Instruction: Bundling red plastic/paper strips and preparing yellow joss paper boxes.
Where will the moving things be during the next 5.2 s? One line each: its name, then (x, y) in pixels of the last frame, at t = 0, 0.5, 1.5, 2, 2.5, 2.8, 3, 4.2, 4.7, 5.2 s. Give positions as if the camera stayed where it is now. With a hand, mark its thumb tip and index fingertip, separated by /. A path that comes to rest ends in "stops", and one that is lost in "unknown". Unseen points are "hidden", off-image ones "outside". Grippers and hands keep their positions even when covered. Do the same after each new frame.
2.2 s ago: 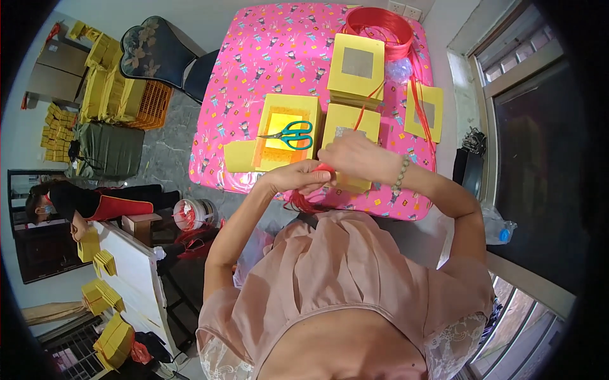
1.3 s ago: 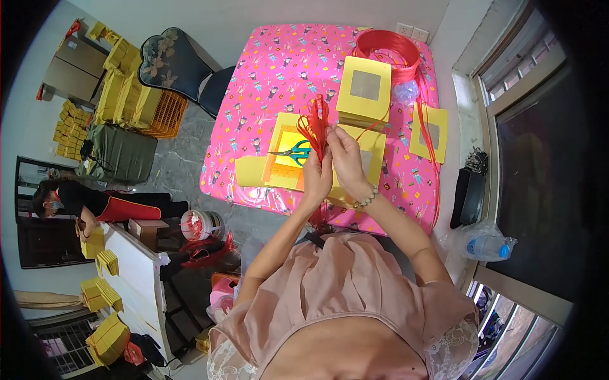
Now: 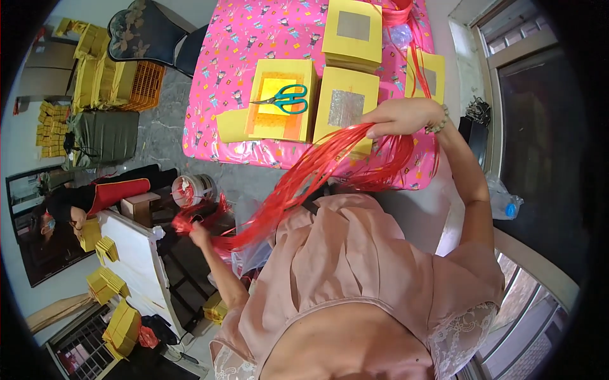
bundle of red plastic strips: (309, 169) (323, 162) (321, 133) (290, 113) (268, 88) (271, 91) (278, 85) (297, 170) (325, 166) (324, 105)
left hand: (198, 219)/(197, 228) (318, 157)/(321, 168) (292, 103)/(320, 129) (311, 72)/(311, 84) (287, 78)/(290, 86) (284, 71)/(290, 74) (286, 75)/(294, 68) (223, 197)/(210, 192) (333, 165)/(339, 171) (370, 52)/(359, 64)
right hand: (369, 138)/(365, 135) (322, 166)/(317, 158) (292, 161)/(287, 158) (287, 164)/(282, 159) (298, 37)/(300, 35) (280, 53)/(274, 50) (283, 58)/(277, 52) (330, 154)/(335, 146) (282, 194)/(281, 189) (274, 211)/(275, 205)

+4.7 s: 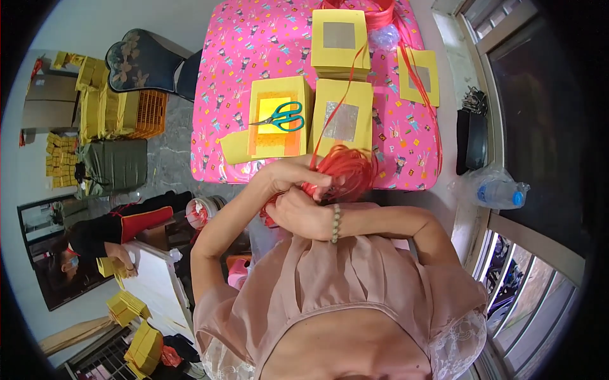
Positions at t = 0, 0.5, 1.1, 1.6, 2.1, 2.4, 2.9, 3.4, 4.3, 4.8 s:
bundle of red plastic strips: (324, 182) (316, 121) (235, 141) (236, 141) (229, 140) (233, 139) (218, 150) (164, 229) (186, 246) (191, 233)
teal-handled scissors: (280, 118) (280, 118) (269, 115) (277, 119) (270, 108) (258, 97) (270, 94) (335, 34) (329, 6) (269, 14)
left hand: (328, 181)/(337, 185) (348, 63)/(339, 77) (244, 104)/(247, 116) (249, 128)/(252, 144) (237, 137)/(241, 153) (245, 138)/(247, 153) (229, 151)/(230, 160) (97, 250)/(111, 248) (135, 257)/(146, 254) (171, 221)/(178, 219)
right hand: (287, 214)/(285, 209) (284, 230)/(285, 223) (293, 129)/(292, 120) (298, 124)/(296, 113) (299, 120)/(288, 133) (282, 110)/(275, 124) (287, 115)/(287, 121) (343, 41)/(343, 30) (338, 9)/outside (279, 19)/(276, 10)

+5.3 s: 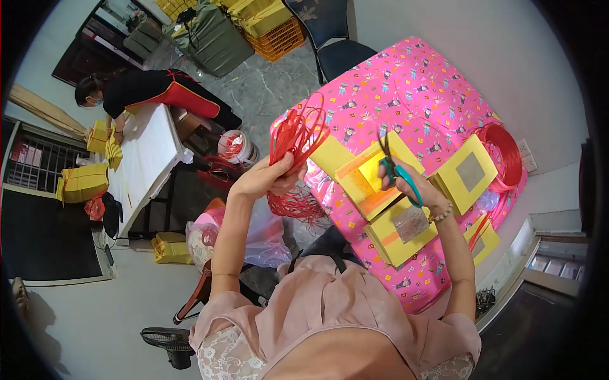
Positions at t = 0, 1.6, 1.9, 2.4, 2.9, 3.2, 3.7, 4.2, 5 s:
bundle of red plastic strips: (288, 171) (252, 189) (264, 190) (272, 187) (277, 190) (280, 189) (280, 182) (287, 178) (291, 176)
teal-handled scissors: (393, 167) (330, 198) (324, 194) (326, 184) (327, 182) (338, 179) (327, 202) (324, 196) (330, 191)
left hand: (290, 155)/(298, 176) (267, 179)/(265, 189) (275, 187)/(273, 190) (282, 189)/(279, 189) (286, 190)/(284, 192) (286, 189)/(284, 192) (288, 179)/(286, 186) (293, 179)/(294, 177) (298, 183)/(297, 180)
right hand: (395, 183)/(382, 173) (351, 207)/(317, 216) (340, 196)/(313, 213) (327, 189)/(314, 197) (341, 180)/(324, 205) (351, 176)/(333, 202) (338, 198)/(320, 225) (331, 195)/(316, 220) (337, 193)/(326, 215)

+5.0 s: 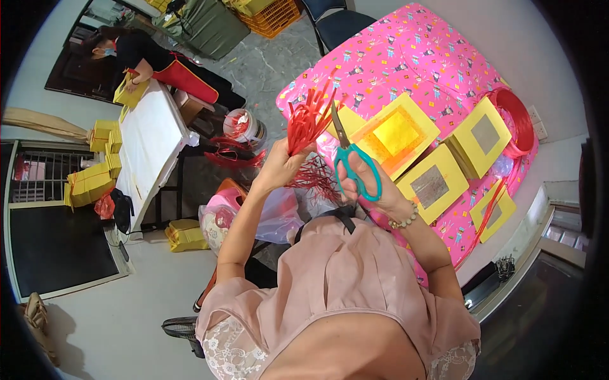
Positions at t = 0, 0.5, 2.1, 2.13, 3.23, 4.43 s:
bundle of red plastic strips: (303, 142) (308, 129) (322, 134) (322, 134) (329, 142) (324, 140)
teal-handled scissors: (347, 152) (337, 174) (352, 150) (352, 149) (360, 160) (363, 162)
left hand: (311, 149)/(309, 146) (312, 135)/(310, 119) (323, 139)/(319, 119) (323, 139)/(319, 119) (315, 134)/(331, 137) (308, 129)/(327, 151)
right hand: (355, 153)/(344, 179) (346, 175)/(328, 197) (355, 151)/(344, 173) (356, 151)/(345, 172) (366, 163)/(352, 184) (361, 171)/(357, 186)

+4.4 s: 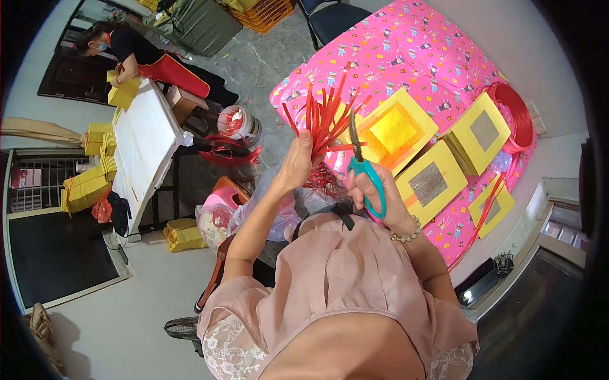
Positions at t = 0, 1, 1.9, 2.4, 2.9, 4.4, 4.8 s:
teal-handled scissors: (361, 164) (356, 168) (365, 164) (353, 184) (350, 182) (344, 179) (342, 178)
left hand: (302, 131)/(323, 151) (324, 144)/(325, 146) (319, 139)/(318, 157) (306, 127)/(325, 156) (309, 129)/(326, 156) (301, 128)/(329, 151) (296, 131)/(334, 150)
right hand: (359, 175)/(355, 189) (360, 172)/(355, 193) (373, 165)/(360, 189) (357, 189)/(352, 208) (357, 185)/(348, 205) (341, 186)/(344, 200) (346, 183)/(336, 204)

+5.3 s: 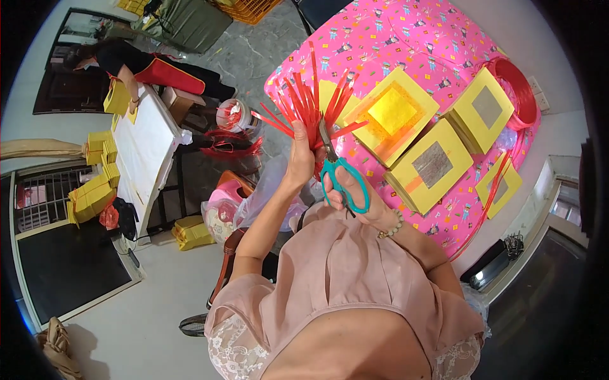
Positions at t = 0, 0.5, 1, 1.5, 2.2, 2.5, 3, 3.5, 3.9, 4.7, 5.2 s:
bundle of red plastic strips: (313, 133) (311, 137) (298, 130) (289, 106) (272, 123) (234, 125) (253, 144) (307, 136) (314, 140) (294, 199) (266, 188)
teal-handled scissors: (335, 165) (333, 169) (340, 159) (400, 147) (436, 154) (436, 157) (437, 164) stops
left hand: (291, 120)/(328, 134) (290, 122)/(325, 139) (268, 111)/(317, 129) (308, 95)/(302, 92) (270, 73)/(278, 85) (163, 71)/(190, 73) (184, 62)/(235, 76) (195, 157)/(238, 129) (268, 153)/(269, 157) (231, 163)/(239, 162) (224, 151)/(236, 149)
right hand: (344, 166)/(329, 189) (337, 171)/(330, 194) (344, 167)/(331, 182) (392, 146)/(391, 157) (433, 168)/(447, 159) (433, 169)/(447, 160) (376, 164)/(401, 123) (273, 89)/(283, 113) (263, 4)/(303, 57) (268, 126)/(289, 133) (265, 203)/(270, 185)

